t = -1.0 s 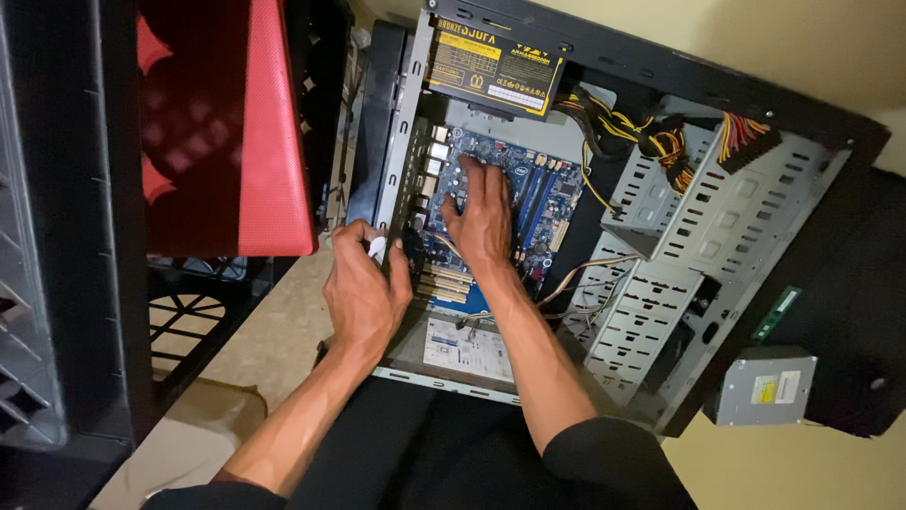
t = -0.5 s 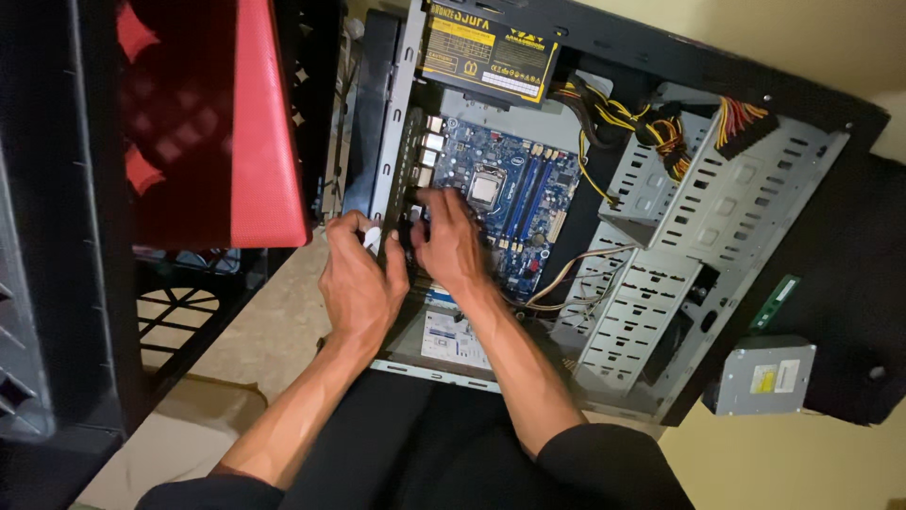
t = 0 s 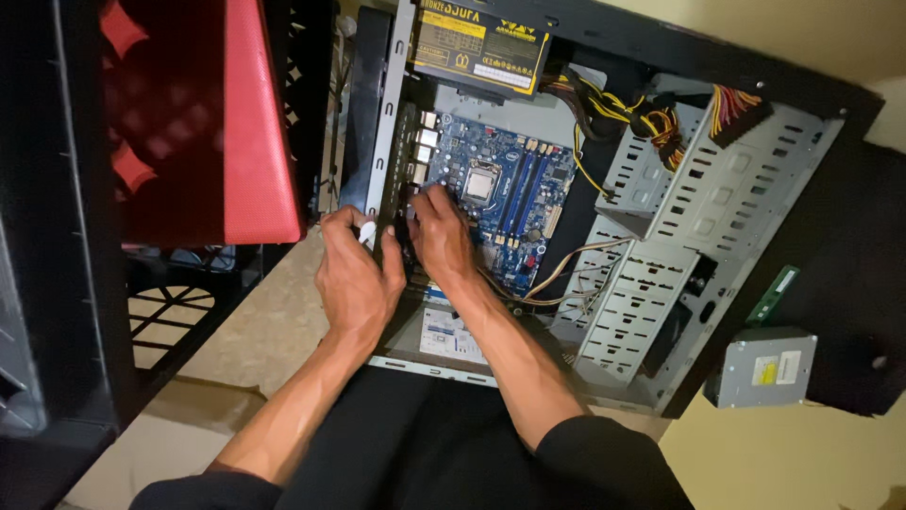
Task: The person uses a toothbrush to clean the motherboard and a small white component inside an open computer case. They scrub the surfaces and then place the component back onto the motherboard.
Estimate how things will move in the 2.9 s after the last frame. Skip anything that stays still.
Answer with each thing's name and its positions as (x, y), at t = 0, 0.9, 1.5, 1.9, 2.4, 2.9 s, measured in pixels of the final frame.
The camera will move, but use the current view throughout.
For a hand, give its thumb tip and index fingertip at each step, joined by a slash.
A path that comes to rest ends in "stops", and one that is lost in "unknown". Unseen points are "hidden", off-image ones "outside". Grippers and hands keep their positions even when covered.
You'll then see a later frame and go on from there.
right hand: (413, 219)/(411, 207) (450, 169)/(446, 146) (458, 150)/(457, 141) stops

